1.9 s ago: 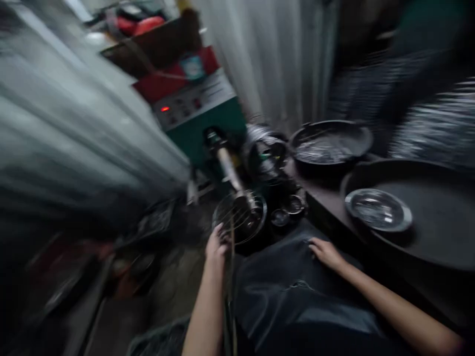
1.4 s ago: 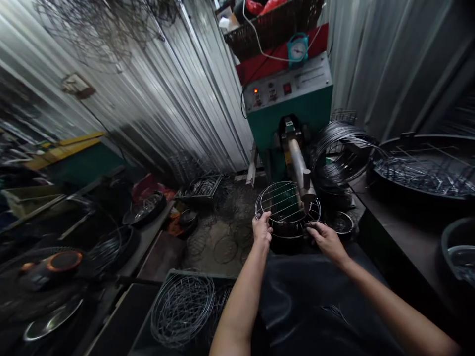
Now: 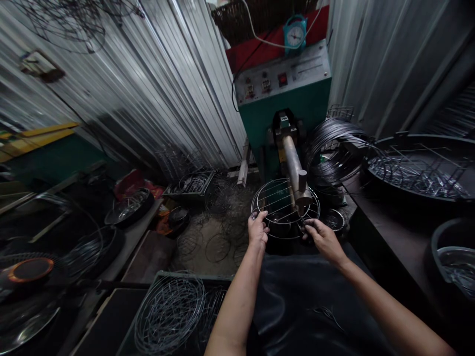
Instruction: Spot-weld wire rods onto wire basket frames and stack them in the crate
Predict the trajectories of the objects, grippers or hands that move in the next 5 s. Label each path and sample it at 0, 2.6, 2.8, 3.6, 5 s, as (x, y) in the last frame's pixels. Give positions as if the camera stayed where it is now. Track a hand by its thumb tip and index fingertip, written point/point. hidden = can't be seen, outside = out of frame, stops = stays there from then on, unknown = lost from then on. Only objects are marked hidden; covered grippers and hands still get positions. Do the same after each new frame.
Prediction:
left hand: (267, 210)/(258, 214) (256, 247)/(255, 245) (263, 248)/(260, 243) (264, 251)/(260, 245) (264, 252)/(261, 248)

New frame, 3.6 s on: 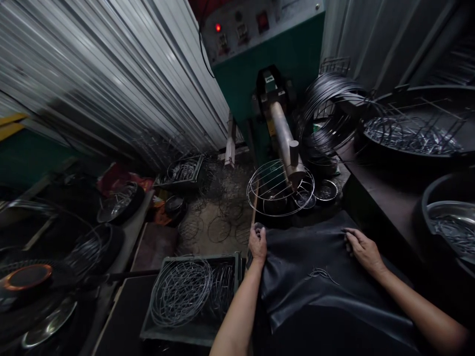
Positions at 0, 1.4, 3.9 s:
right hand: (345, 233)/(342, 231) (349, 235)/(340, 233) (474, 221)/(464, 218)

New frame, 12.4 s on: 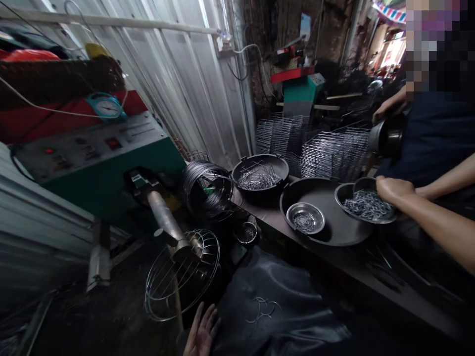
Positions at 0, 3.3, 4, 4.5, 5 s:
metal bowl for short wire pieces: (373, 200) hidden (245, 231) stops
right hand: (379, 184)/(380, 187) (264, 246)/(264, 249) (297, 254)/(297, 256) (286, 252)/(282, 248) (286, 268)/(276, 263)

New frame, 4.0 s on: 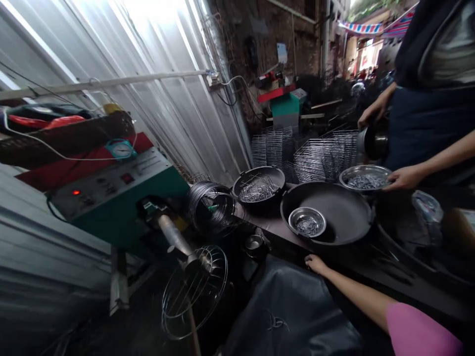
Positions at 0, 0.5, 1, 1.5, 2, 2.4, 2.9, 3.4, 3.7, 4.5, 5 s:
round wire basket frame: (195, 292) (195, 292) (195, 292) (195, 292) (195, 292) (195, 292) (195, 292) (197, 278) (198, 278) (188, 286) (194, 281)
short bent wire rod: hidden hidden hidden hidden hidden hidden (276, 322) (276, 317) (274, 306) (270, 281) (216, 284)
right hand: (303, 260)/(304, 262) (290, 259)/(286, 256) (290, 274)/(281, 271) (276, 304)/(273, 305) (272, 320)/(276, 325) (280, 326)/(277, 330) (278, 319)/(273, 320) (277, 314)/(278, 320) (284, 297)/(286, 306) (271, 288)/(274, 285) (213, 289)/(217, 288)

